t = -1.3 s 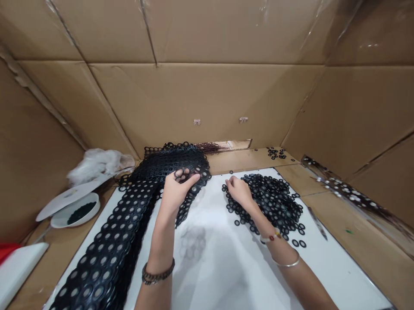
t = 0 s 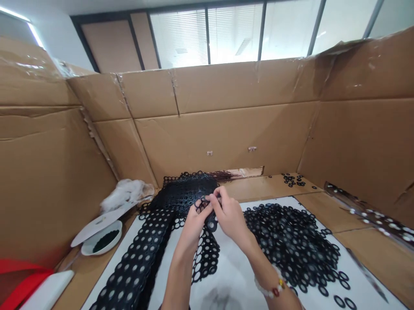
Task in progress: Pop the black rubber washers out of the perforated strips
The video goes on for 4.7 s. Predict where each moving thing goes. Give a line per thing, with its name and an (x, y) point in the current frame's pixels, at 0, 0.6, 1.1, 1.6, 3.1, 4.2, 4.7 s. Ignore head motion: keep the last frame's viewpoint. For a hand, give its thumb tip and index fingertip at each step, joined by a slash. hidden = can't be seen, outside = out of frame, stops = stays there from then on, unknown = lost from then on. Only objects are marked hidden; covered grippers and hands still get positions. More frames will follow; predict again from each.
partly emptied black rubber washer strip: (208, 237) (219, 237) (213, 221) (215, 229) (217, 217) (213, 218) (217, 218)
left hand: (217, 202)/(215, 198) (217, 195)/(216, 203) (221, 197)/(213, 210) (220, 198)/(218, 204) (223, 198)/(221, 191) (220, 206)/(217, 196) (215, 199)/(214, 196)
right hand: (211, 196)/(212, 198) (224, 188)/(222, 195) (228, 187)/(236, 202) (214, 199)/(224, 208) (228, 197)/(232, 208) (280, 226)/(286, 228) (220, 209)/(219, 224)

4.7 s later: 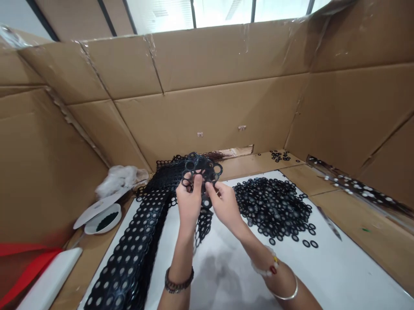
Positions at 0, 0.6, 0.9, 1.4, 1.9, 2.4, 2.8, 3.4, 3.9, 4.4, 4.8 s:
partly emptied black rubber washer strip: (204, 189) (208, 179) (213, 202) (217, 198) (202, 200) (208, 196) (209, 209) (227, 200) (205, 206) (205, 209) (212, 206)
left hand: (200, 173)/(200, 172) (218, 188)/(208, 189) (220, 200)/(213, 196) (215, 190)/(213, 197) (201, 176)/(199, 188) (216, 195)/(209, 184) (218, 201)/(218, 195) (238, 211)/(236, 202) (214, 197)/(208, 194) (217, 193)/(217, 193) (223, 201)/(211, 205)
right hand: (206, 182)/(206, 195) (219, 171)/(222, 162) (207, 190)/(212, 189) (216, 180)/(217, 190) (246, 159)/(242, 169) (232, 168)/(241, 173) (217, 186)/(230, 192) (235, 167)/(241, 183) (279, 149)/(274, 163) (214, 184)/(229, 192) (229, 167)/(238, 183)

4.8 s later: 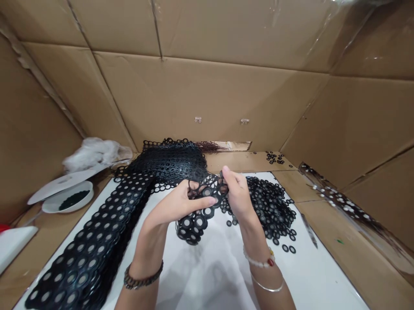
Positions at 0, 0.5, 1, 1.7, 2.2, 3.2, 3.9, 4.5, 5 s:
partly emptied black rubber washer strip: (201, 208) (192, 210) (184, 219) (166, 212) (186, 198) (193, 194) (207, 208) (212, 199) (219, 183)
left hand: (215, 204)/(200, 206) (202, 208)/(201, 193) (202, 199)/(198, 197) (177, 196)/(175, 193) (186, 192)/(186, 177) (193, 186)/(190, 171) (211, 194)/(206, 186) (208, 189)/(204, 174) (193, 188)/(198, 174)
right hand: (229, 164)/(234, 184) (235, 160)/(236, 169) (190, 193)/(209, 201) (270, 164)/(275, 182) (249, 193)/(257, 186) (261, 180)/(263, 188) (206, 193)/(218, 190) (273, 159)/(268, 168) (263, 158)/(255, 177)

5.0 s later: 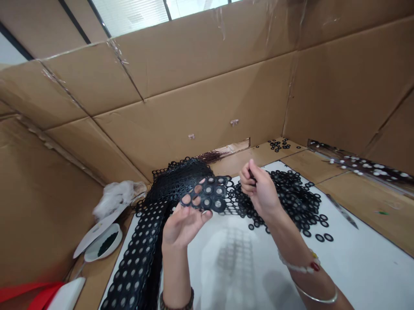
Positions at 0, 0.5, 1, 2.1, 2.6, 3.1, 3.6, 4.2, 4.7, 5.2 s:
partly emptied black rubber washer strip: (214, 195) (208, 197) (205, 213) (210, 205) (220, 192) (224, 209) (226, 218) (178, 235) (173, 234) (181, 238)
left hand: (190, 208)/(194, 192) (212, 197)/(214, 188) (212, 210)/(211, 209) (221, 197)/(226, 195) (218, 190)/(219, 189) (220, 196)/(217, 193) (221, 204)/(221, 202) (159, 192)/(162, 200) (183, 192)/(176, 193) (190, 191)/(181, 192)
right hand: (248, 159)/(249, 177) (210, 189)/(224, 197) (255, 156)/(254, 171) (226, 174)/(229, 192) (284, 150)/(284, 167) (263, 184)/(270, 181) (222, 195)/(216, 199) (295, 237)/(293, 248) (203, 210)/(201, 202) (210, 201)/(198, 202)

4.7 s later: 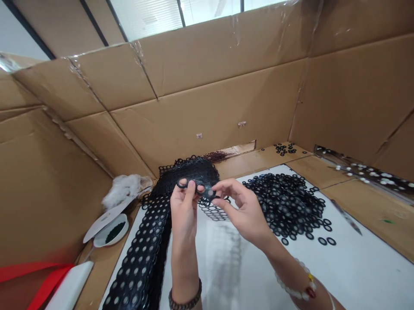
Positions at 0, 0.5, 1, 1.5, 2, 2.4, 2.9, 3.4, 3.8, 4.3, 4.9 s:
partly emptied black rubber washer strip: (208, 198) (211, 205) (201, 200) (225, 248) (201, 185) (149, 162) (178, 188) (178, 188) hidden hidden hidden
full black rubber washer strip: (142, 248) (142, 248) (142, 248) (142, 248) (142, 248) (142, 248) (142, 248) (142, 248) (136, 273) hidden (247, 216)
metal tweezers: (347, 217) (347, 217) (347, 217) (347, 217) (347, 217) (347, 217) (347, 217) (347, 217) (347, 217) (347, 217) (330, 198)
left hand: (196, 182)/(188, 183) (202, 181)/(193, 183) (175, 185)/(171, 188) (222, 192)/(216, 191) (137, 203)/(142, 202) (95, 227)/(98, 227) (91, 233)/(101, 230) (48, 275)/(64, 273) outside outside (229, 192)/(226, 190)
right hand: (214, 199)/(213, 191) (221, 192)/(209, 192) (276, 199)/(272, 200) (246, 207)/(243, 180) (204, 162)/(205, 162) (181, 148)/(179, 149) (170, 194)/(172, 192) (161, 213)/(167, 201) (145, 213)/(146, 210) (298, 246)/(276, 238) (336, 209)/(333, 211)

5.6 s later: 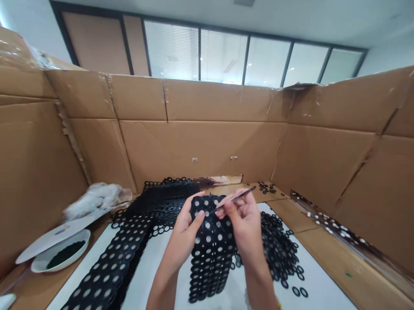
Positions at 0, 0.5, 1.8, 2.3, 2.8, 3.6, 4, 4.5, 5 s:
full black rubber washer strip: (212, 241) (189, 230) (214, 224) (215, 221) (219, 214) (213, 204) (207, 212) (202, 215) (213, 215)
metal tweezers: (234, 199) (214, 220) (238, 220) (231, 238) (220, 201) (234, 198) (225, 208) (220, 225) (237, 201)
left hand: (205, 208)/(204, 193) (192, 211)/(194, 195) (205, 219)/(208, 205) (201, 216)/(197, 211) (210, 219)/(207, 198) (197, 214)/(195, 208) (200, 209)/(194, 199) (200, 210)/(195, 200) (207, 219)/(201, 206)
right hand: (226, 198)/(233, 197) (199, 217)/(197, 221) (221, 211)/(220, 217) (217, 213)/(215, 227) (220, 202)/(214, 205) (223, 196)/(223, 204) (214, 205)/(213, 211) (210, 211)/(204, 219) (225, 197)/(224, 205)

